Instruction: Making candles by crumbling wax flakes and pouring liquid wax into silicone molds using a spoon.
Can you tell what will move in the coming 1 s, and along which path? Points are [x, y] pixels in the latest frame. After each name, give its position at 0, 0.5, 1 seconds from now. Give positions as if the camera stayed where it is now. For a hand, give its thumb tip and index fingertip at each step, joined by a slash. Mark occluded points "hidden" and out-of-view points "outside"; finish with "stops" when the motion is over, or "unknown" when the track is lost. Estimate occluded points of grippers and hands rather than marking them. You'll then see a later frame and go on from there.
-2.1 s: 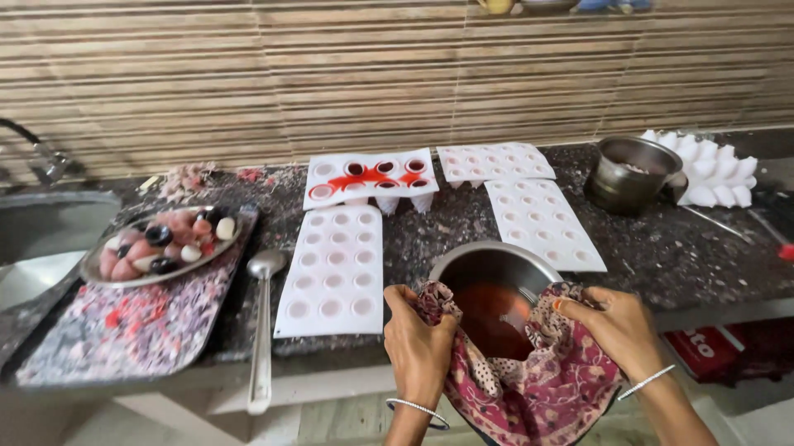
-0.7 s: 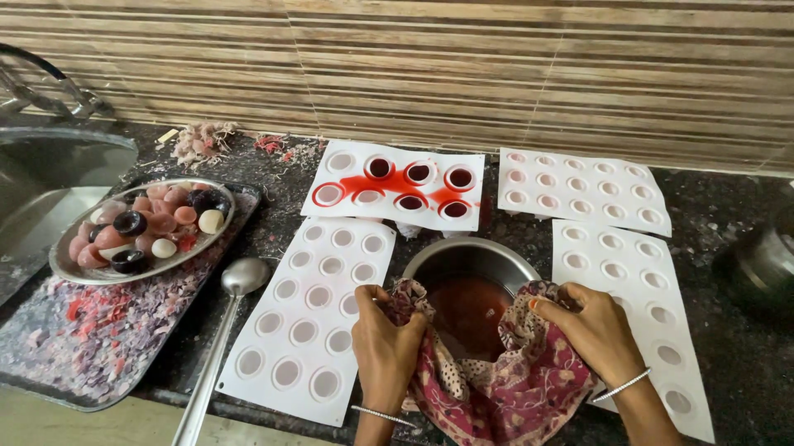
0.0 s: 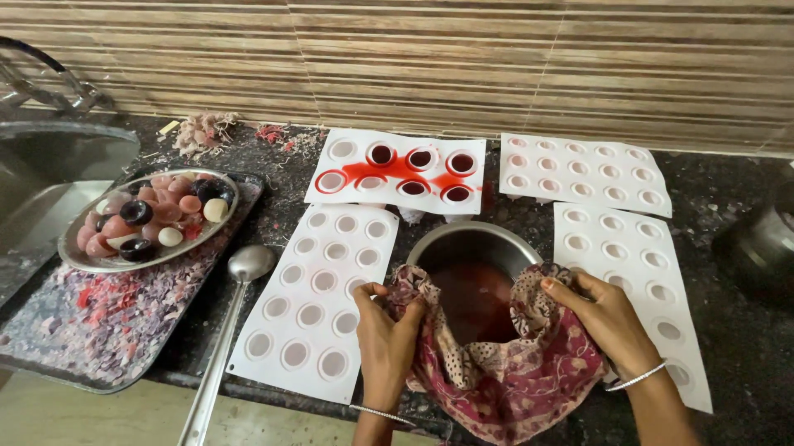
maroon patterned cloth: [502, 378] [503, 387] [492, 436]
left hand: [416, 306]/[381, 295] [401, 314]/[376, 311] [378, 350]/[349, 343]
right hand: [550, 285]/[554, 285] [571, 295]/[562, 295] [593, 345]/[597, 325]

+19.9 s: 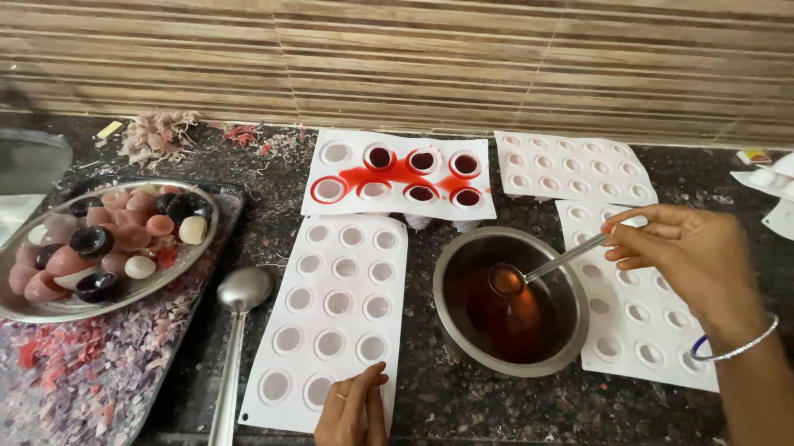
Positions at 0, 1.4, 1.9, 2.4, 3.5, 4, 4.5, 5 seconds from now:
small steel ladle: [561, 259] [414, 133] [390, 132] [379, 146] [556, 266] [554, 282] [571, 270] [582, 259]
right hand: [619, 227]/[615, 222] [440, 87]/[441, 91] [407, 100]/[408, 100] [390, 144]/[391, 135] [589, 267]/[592, 254] [589, 275]/[584, 262] [638, 248]/[635, 242] [654, 223]/[649, 219]

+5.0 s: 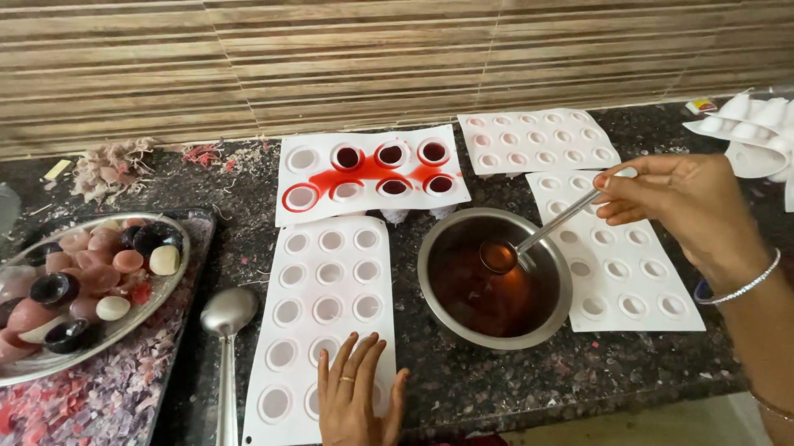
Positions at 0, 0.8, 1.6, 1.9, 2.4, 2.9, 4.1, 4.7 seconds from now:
small steel ladle: [552, 224] [475, 132] [373, 134] [360, 142] [370, 167] [515, 199] [537, 229] [500, 160]
left hand: [400, 374]/[379, 341] [308, 244]/[286, 238] [286, 226]/[287, 220] [289, 230]/[287, 224] [320, 269]/[298, 256] [370, 328]/[330, 303] [374, 333]/[335, 306] [377, 327]/[336, 300]
right hand: [611, 180]/[607, 176] [510, 70]/[506, 76] [386, 99]/[385, 101] [371, 125]/[369, 120] [388, 179]/[383, 169] [559, 169]/[551, 164] [588, 192]/[579, 186] [546, 101]/[540, 104]

